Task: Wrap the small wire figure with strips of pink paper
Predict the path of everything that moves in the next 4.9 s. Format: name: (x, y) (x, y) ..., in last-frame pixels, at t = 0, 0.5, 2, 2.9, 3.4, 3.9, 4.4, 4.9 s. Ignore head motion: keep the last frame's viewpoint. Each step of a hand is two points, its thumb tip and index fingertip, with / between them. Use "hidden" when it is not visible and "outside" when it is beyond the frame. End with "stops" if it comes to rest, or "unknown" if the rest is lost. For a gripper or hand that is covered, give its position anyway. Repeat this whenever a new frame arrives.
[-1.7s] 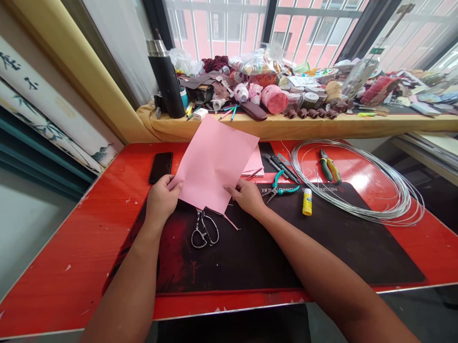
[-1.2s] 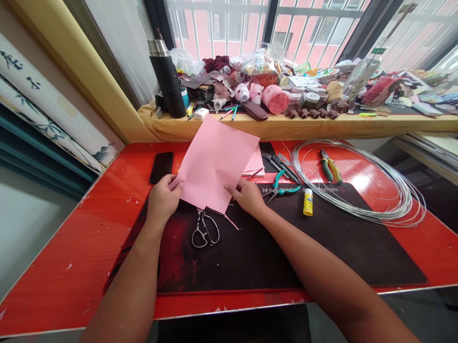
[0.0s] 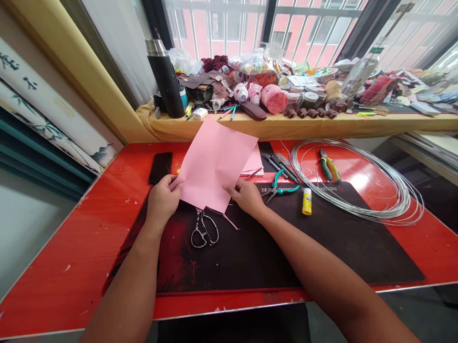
notched pink paper sheet: (215, 164) (215, 164) (210, 156) (166, 132) (186, 143) (191, 143) stops
metal scissors: (202, 224) (202, 224) (202, 224) (202, 224) (202, 224) (195, 217) (195, 223) (184, 258)
left hand: (181, 184)/(181, 179) (182, 183)/(181, 179) (178, 177)/(175, 174) (162, 175)/(153, 172) (167, 175)/(162, 174) stops
right hand: (224, 185)/(227, 190) (224, 185)/(227, 189) (226, 183)/(232, 191) (245, 209)/(248, 217) (202, 237)/(207, 224) (198, 239)/(198, 228) (200, 247)/(196, 228) (196, 279)/(182, 266)

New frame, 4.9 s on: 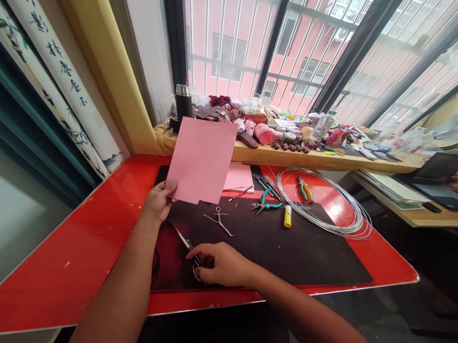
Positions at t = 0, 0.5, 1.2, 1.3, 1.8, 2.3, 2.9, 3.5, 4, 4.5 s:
notched pink paper sheet: (202, 161) (175, 139) (215, 171) (217, 173) (222, 172) (225, 169) (207, 160) (173, 156) (182, 159) (190, 161)
metal scissors: (191, 251) (211, 232) (243, 204) (243, 203) (245, 204) (245, 202) (237, 199) (214, 213) (203, 229) (203, 231)
left hand: (180, 184)/(176, 183) (169, 179)/(164, 176) (188, 186)/(184, 185) (190, 187)/(186, 185) (186, 184)/(183, 180) (194, 188)/(193, 182) (180, 180)/(175, 177) (145, 176)/(143, 178) (145, 174)/(145, 177) (154, 175)/(155, 178)
right hand: (197, 272)/(185, 262) (219, 240)/(215, 238) (239, 197)/(239, 198) (240, 195)/(238, 195) (238, 193)/(238, 196) (240, 191)/(240, 195) (231, 201)/(231, 199) (219, 222)/(213, 207) (212, 242)/(200, 224) (209, 244)/(198, 225)

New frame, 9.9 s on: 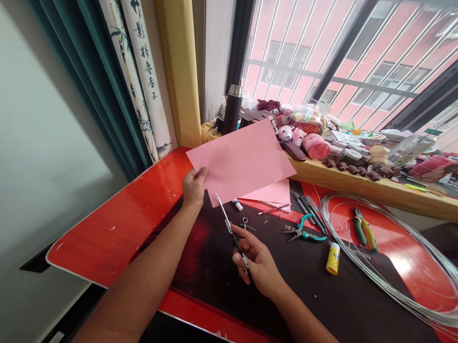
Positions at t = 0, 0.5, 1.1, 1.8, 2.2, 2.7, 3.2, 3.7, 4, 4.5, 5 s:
notched pink paper sheet: (241, 161) (244, 162) (244, 164) (245, 165) (247, 167) (248, 167) (249, 169) (248, 168) (246, 165) (238, 164) (217, 140)
metal scissors: (232, 234) (232, 235) (233, 234) (234, 234) (235, 233) (236, 233) (236, 231) (236, 230) (237, 226) (237, 231) (245, 229)
left hand: (207, 167)/(206, 170) (209, 167)/(207, 173) (211, 168)/(209, 173) (212, 168)/(210, 174) (214, 169)/(214, 168) (216, 170)/(215, 168) (217, 170)/(216, 168) (217, 171)/(216, 169) (219, 172)/(215, 168) (210, 178)/(203, 179) (213, 173)/(208, 171)
right hand: (232, 253)/(229, 226) (233, 253)/(230, 227) (234, 251)/(230, 226) (234, 249)/(231, 225) (235, 248)/(232, 225) (236, 248)/(233, 225) (236, 247)/(234, 225) (235, 247)/(233, 224) (235, 246)/(236, 222) (234, 252)/(233, 226) (244, 245)/(241, 219)

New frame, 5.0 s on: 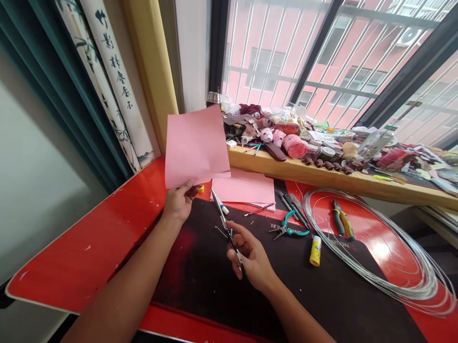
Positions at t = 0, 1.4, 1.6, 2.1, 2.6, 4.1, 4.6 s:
notched pink paper sheet: (196, 147) (207, 151) (210, 153) (213, 150) (213, 150) (208, 168) (245, 189)
metal scissors: (228, 232) (238, 225) (239, 224) (243, 222) (243, 222) (253, 218) (254, 217)
left hand: (195, 179)/(190, 178) (214, 187)/(207, 188) (215, 189)/(209, 189) (218, 191)/(214, 192) (219, 191)/(214, 191) (185, 177)/(181, 173) (229, 174)/(226, 172)
right hand: (226, 249)/(224, 223) (238, 238)/(236, 216) (239, 238)/(236, 215) (240, 235)/(239, 214) (240, 234)/(239, 214) (251, 227)/(250, 209) (253, 226)/(251, 208)

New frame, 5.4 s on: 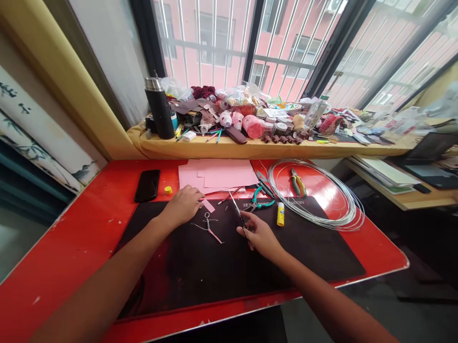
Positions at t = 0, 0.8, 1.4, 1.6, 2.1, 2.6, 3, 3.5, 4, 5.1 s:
metal scissors: (240, 215) (253, 204) (250, 196) stops
small pink paper strip: (208, 206) (208, 206) (209, 203) (211, 212) (220, 245) (225, 244) (239, 244) (236, 241) stops
yellow glue stick: (281, 214) (281, 214) (281, 214) (281, 214) (281, 214) (281, 214) (281, 214) (281, 214) (281, 214) (275, 234)
left hand: (202, 203)/(205, 201) (204, 205)/(205, 202) (209, 204)/(204, 201) (208, 199)/(206, 200) (222, 244)/(220, 250) (229, 246)/(227, 254) (191, 207)/(193, 205) (168, 190)/(169, 189) (207, 194)/(209, 195) (236, 258)/(240, 247)
right hand: (237, 228)/(238, 213) (251, 216)/(253, 202) (250, 208)/(249, 193) (250, 208)/(248, 194) (239, 216)/(237, 214) (231, 244)/(232, 253) (246, 241)/(249, 249) (244, 240)/(250, 250) (275, 221)/(276, 225) (286, 215)/(275, 226)

